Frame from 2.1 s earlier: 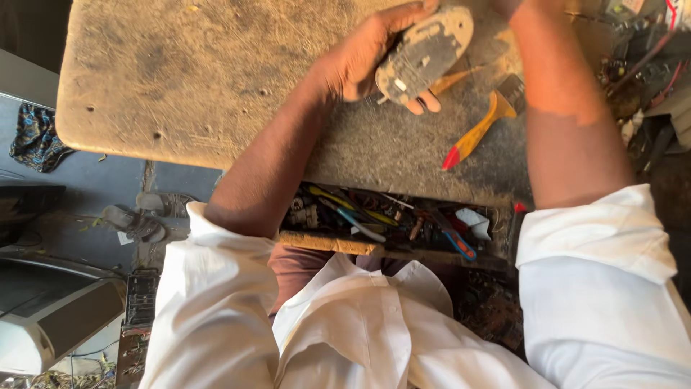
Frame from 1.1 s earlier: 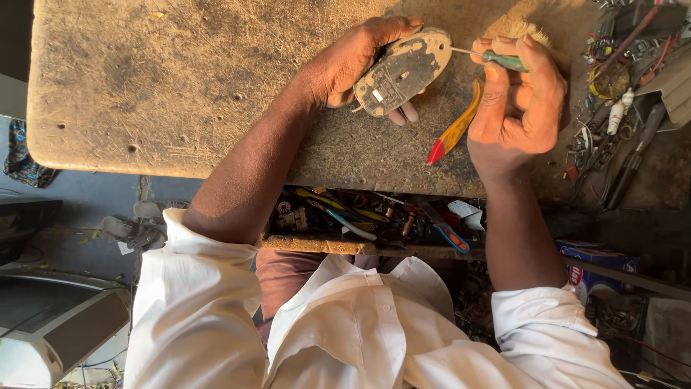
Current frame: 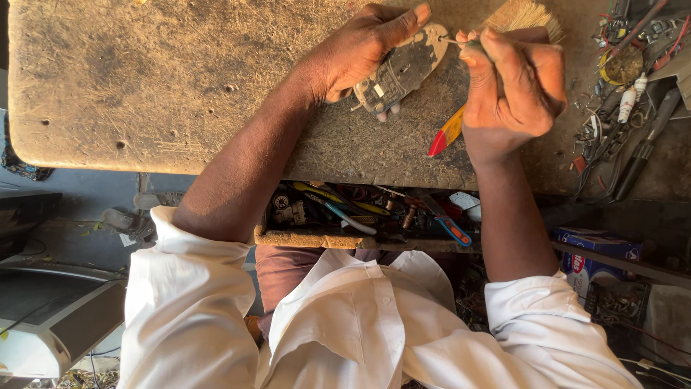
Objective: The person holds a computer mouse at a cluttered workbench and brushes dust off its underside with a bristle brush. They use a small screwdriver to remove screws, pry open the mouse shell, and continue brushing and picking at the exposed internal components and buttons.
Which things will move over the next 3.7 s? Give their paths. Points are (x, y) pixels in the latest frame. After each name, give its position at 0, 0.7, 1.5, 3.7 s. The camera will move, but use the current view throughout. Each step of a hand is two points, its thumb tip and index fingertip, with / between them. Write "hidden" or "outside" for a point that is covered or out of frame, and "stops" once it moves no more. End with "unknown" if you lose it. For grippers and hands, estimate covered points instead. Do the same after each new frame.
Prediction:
dusty black computer mouse: (403, 68) (405, 56) (412, 72) (393, 83)
small green-handled screwdriver: (471, 45) (495, 51) (463, 43) hidden
left hand: (418, 20)/(427, 35) (419, 11)/(431, 31) (431, 27)/(457, 18) (391, 81)/(392, 63)
right hand: (469, 47)/(487, 33) (482, 43)/(493, 42) (465, 45)/(462, 45) (455, 72)/(460, 82)

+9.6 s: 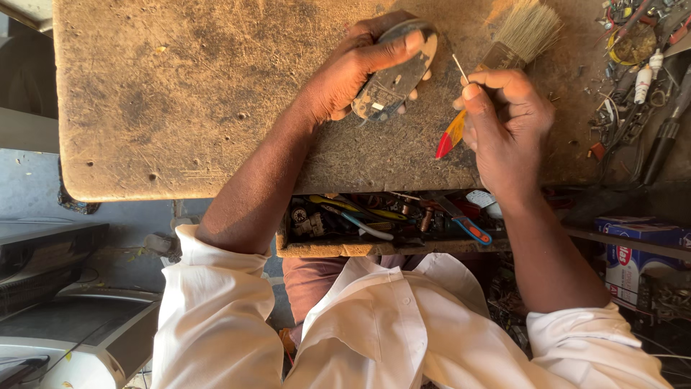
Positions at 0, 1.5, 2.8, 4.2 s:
dusty black computer mouse: (396, 73) (400, 85) hidden (405, 97)
left hand: (415, 49)/(433, 29) (404, 76)/(416, 57) unknown
right hand: (470, 93)/(470, 84) (447, 71)/(449, 80) (441, 107)/(457, 103) (446, 82)/(461, 78)

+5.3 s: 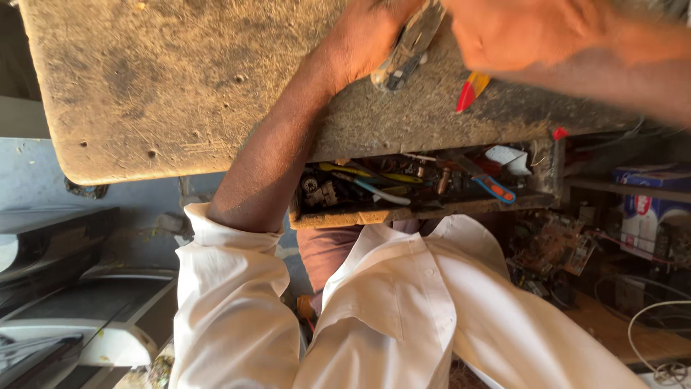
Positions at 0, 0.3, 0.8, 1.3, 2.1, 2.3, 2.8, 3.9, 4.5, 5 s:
dusty black computer mouse: (412, 40) (412, 37) (416, 45) (405, 47) (410, 54) (404, 37) (409, 31) (401, 24) (393, 36) (391, 39)
right hand: (458, 13)/(470, 22) outside (464, 6)/(466, 13) (459, 19)/(469, 21) (445, 28)/(460, 20) (452, 4)/(466, 5) outside outside outside outside

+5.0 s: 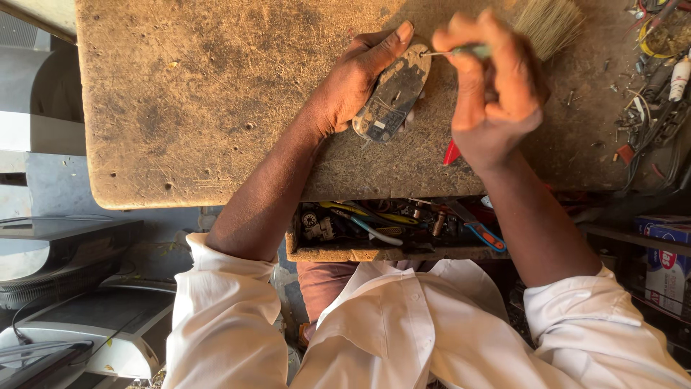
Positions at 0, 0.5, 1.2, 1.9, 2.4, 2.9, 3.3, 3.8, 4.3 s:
dusty black computer mouse: (393, 93) (393, 95) (395, 89) (398, 85) (398, 83) (394, 80) (387, 71) (366, 59) (350, 49)
small green-handled screwdriver: (462, 52) (469, 50) (467, 50) (465, 48) (474, 40) (484, 35) (502, 23) hidden hidden
left hand: (402, 30)/(423, 62) (407, 54)/(418, 21) (414, 72)/(419, 16) (402, 28)/(428, 34) (404, 25)/(428, 40) (407, 46)/(420, 15) (399, 35)/(411, 24) (410, 53)/(390, 34) (368, 29)/(362, 22)
right hand: (456, 50)/(475, 21) (468, 49)/(488, 10) (467, 51)/(488, 9) (471, 46)/(492, 9) (480, 43)/outside (495, 37)/outside (509, 30)/outside (512, 21)/(513, 10) (518, 16)/(527, 3)

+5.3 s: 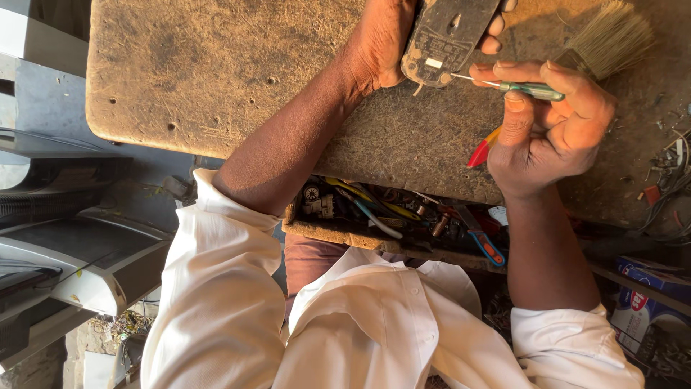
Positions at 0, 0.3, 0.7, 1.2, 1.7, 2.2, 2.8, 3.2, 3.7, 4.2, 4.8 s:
dusty black computer mouse: (448, 30) (445, 31) (454, 33) (466, 31) (462, 27) (461, 34) (466, 37) (465, 35) (468, 31) (478, 17) (482, 6)
small green-handled screwdriver: (512, 86) (513, 82) (528, 70) (508, 87) (569, 70) (507, 91) (494, 102) (488, 106) (490, 114) (527, 111) (533, 102)
left hand: outside outside/(485, 5) outside/(488, 13) outside/(489, 7) outside/(478, 4) outside/(475, 14) (456, 1)/(473, 26) outside/(484, 17) outside/(494, 1) outside outside
right hand: (511, 93)/(553, 71) (513, 80)/(549, 60) (513, 68)/(567, 40) (492, 86)/(541, 78) (544, 70)/(584, 55) (454, 80)/(486, 63) (458, 80)/(479, 70) (455, 79)/(476, 71) (464, 79)/(479, 74) (485, 65)/(509, 57) (493, 58)/(516, 51)

